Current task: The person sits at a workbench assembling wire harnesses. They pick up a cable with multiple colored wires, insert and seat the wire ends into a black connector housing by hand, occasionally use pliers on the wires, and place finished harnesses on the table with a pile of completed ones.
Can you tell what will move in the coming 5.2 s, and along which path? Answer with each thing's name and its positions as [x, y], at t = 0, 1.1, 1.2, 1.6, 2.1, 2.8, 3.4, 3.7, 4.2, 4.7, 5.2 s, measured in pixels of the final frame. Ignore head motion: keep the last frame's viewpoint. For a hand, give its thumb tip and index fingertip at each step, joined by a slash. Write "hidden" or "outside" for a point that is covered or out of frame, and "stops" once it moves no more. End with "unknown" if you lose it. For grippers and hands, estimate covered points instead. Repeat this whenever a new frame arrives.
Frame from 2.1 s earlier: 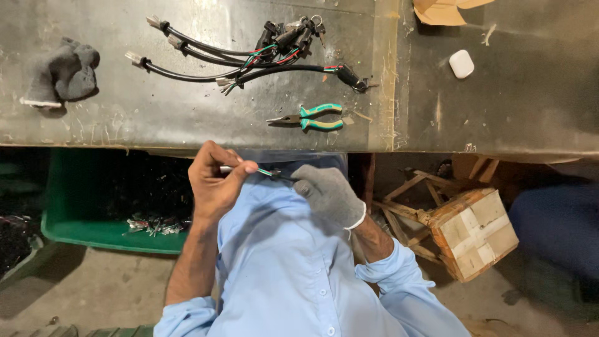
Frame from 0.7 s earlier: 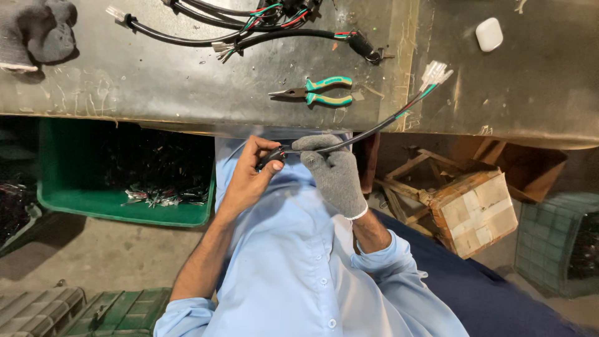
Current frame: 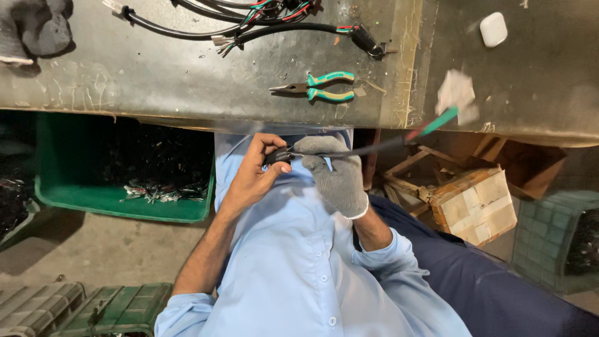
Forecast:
black wire harness with key switch: [370, 149] [369, 141] [367, 128] [354, 115] [339, 107] [347, 108] [311, 87] [316, 91] [330, 113] [326, 110] [329, 121]
green-handled needle-nose pliers: [314, 88] [314, 88] [314, 88] [314, 88] [314, 88] [314, 88] [313, 106] [325, 148] [323, 140] [300, 161] [304, 160]
left hand: [290, 166]/[281, 146] [295, 167]/[295, 151] [296, 168]/[295, 152] [296, 166]/[297, 153] [295, 164]/[297, 151] [296, 164]/[291, 134] [267, 139]/[265, 126] [282, 161]/[270, 136] [287, 169]/[281, 149] [285, 169]/[277, 151] [282, 165]/[283, 155]
right hand: [306, 158]/[304, 147] [298, 164]/[305, 153] [300, 163]/[306, 154] [300, 161]/[303, 151] [299, 159]/[303, 152] [297, 151]/[299, 149] [315, 104]/[316, 85] [309, 142]/[315, 140] [298, 141]/[296, 144] [290, 168]/[289, 151] [297, 164]/[296, 155]

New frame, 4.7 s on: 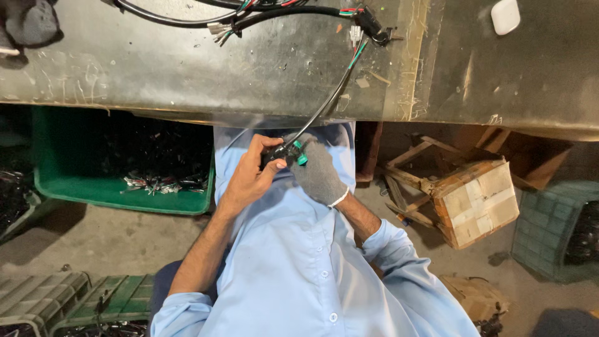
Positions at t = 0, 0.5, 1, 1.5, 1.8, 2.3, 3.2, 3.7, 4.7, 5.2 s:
black wire harness with key switch: [328, 101] [331, 113] [330, 109] [318, 93] [318, 85] [315, 87] [312, 81] [311, 86] [313, 82] [325, 107]
left hand: [285, 162]/[277, 144] [282, 159]/[283, 147] [277, 157]/[283, 148] [283, 153]/[272, 136] [285, 152]/[269, 135] [287, 150]/[274, 133] [282, 147]/[269, 130] [283, 147]/[270, 130] [282, 146]/[267, 128] [285, 155]/[284, 142]
right hand: [290, 161]/[289, 143] [298, 157]/[297, 147] [298, 160]/[296, 152] [293, 162]/[300, 150] [290, 167]/[300, 156] [289, 163]/[297, 157] [284, 159]/[288, 153] [284, 160]/[292, 156] [284, 159]/[294, 150] [296, 157]/[299, 141]

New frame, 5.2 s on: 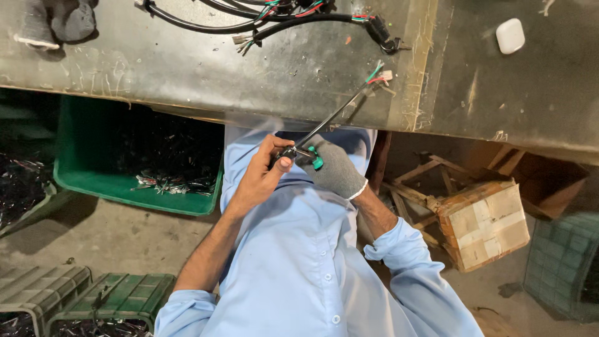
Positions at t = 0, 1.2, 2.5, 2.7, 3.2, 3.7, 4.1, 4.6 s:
black wire harness with key switch: [332, 115] [331, 97] [329, 98] [334, 93] [113, 119] [139, 174] hidden hidden
black wire harness with key switch: outside outside outside outside outside outside outside [247, 13]
green-handled needle-nose pliers: [314, 158] [308, 157] [311, 158] [312, 157] [312, 132] [329, 85] [324, 88] [323, 83]
left hand: [290, 158]/[291, 146] [296, 155]/[282, 136] [301, 156]/[290, 134] [302, 152]/[291, 131] [212, 150]/[203, 148] [172, 150]/[148, 153] [195, 77]/[178, 63] [239, 1]/outside
right hand: [302, 163]/[306, 148] [299, 167]/[306, 156] [301, 168]/[308, 154] [298, 161]/[309, 153] [299, 142]/[309, 122] [307, 97]/[326, 74] [305, 99]/[324, 76] [310, 82]/[341, 48]

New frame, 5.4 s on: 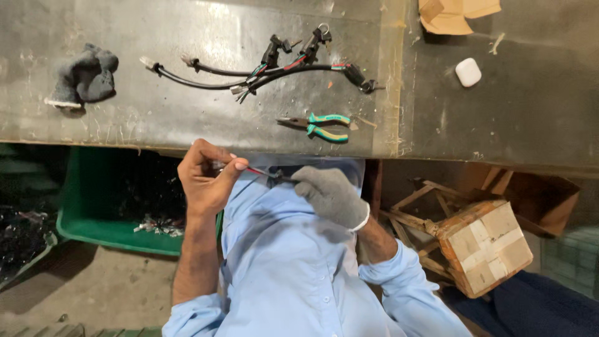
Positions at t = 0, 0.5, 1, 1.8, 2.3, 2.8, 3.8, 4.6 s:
black wire harness with key switch: [271, 174] [263, 188] [271, 185] [342, 140] [354, 157] [357, 151] [337, 136] [330, 132]
left hand: [245, 159]/[228, 160] [237, 162]/[219, 166] [220, 148]/[217, 148] [290, 189]/[287, 178] [290, 191]/[289, 178] [297, 196]/[299, 183] [303, 193]/[305, 181] [295, 188]/[296, 173]
right hand: [296, 186]/[294, 179] [293, 200]/[291, 182] [293, 219]/[287, 191] [312, 174]/[307, 170] [303, 186]/[303, 171] [297, 195]/[305, 182] [308, 187]/[312, 180] [302, 181]/[301, 171]

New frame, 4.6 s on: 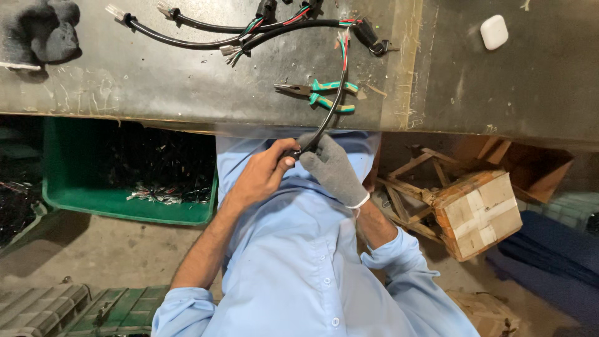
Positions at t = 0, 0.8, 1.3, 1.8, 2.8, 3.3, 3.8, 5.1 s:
black wire harness with key switch: [335, 103] [327, 109] [316, 104] [325, 116] [327, 119] [326, 121] [322, 118] [306, 101]
green-handled needle-nose pliers: [315, 94] [315, 94] [319, 142] [300, 162] [299, 162] [302, 165] [302, 162] [299, 168]
left hand: [294, 160]/[295, 144] [276, 148]/[287, 148] [285, 164]/[276, 141] [285, 170]/[278, 154] [285, 173]/[281, 159] [279, 171]/[281, 159] [282, 167]/[280, 153] [283, 163]/[270, 147]
right hand: [301, 154]/[300, 142] [305, 137]/[299, 137] [311, 139]/[325, 129] [292, 166]/[292, 146] [293, 168]/[291, 154] [295, 170]/[291, 164] [296, 170]/[292, 161] [289, 179]/[299, 167]

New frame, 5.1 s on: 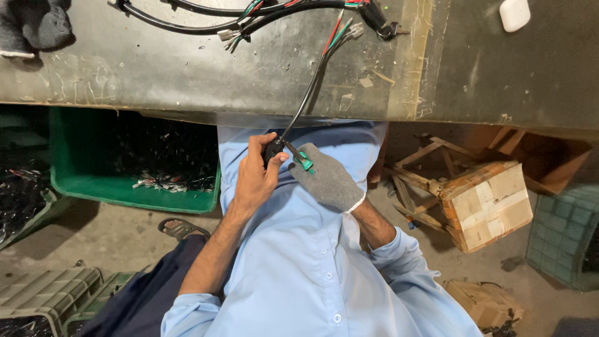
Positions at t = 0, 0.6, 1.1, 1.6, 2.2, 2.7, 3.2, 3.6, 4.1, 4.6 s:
black wire harness with key switch: [310, 89] [311, 88] [311, 86] [313, 87] [310, 87] [309, 87] [308, 86] [307, 85] [328, 112] [341, 129]
left hand: [286, 153]/[272, 137] [287, 153]/[274, 134] [286, 152]/[275, 132] [283, 150]/[274, 131] [281, 148]/[270, 132] [281, 147]/[269, 132] [280, 148]/[265, 130] [278, 147]/[265, 131] [284, 162]/[279, 145] [293, 178]/[291, 158]
right hand: [292, 169]/[302, 157] [292, 168]/[305, 160] [291, 164]/[304, 157] [289, 164]/[302, 158] [288, 163]/[300, 158] [289, 166]/[296, 150] [286, 166]/[298, 155] [297, 163]/[304, 148] [294, 162]/[294, 140] [296, 169]/[299, 152]

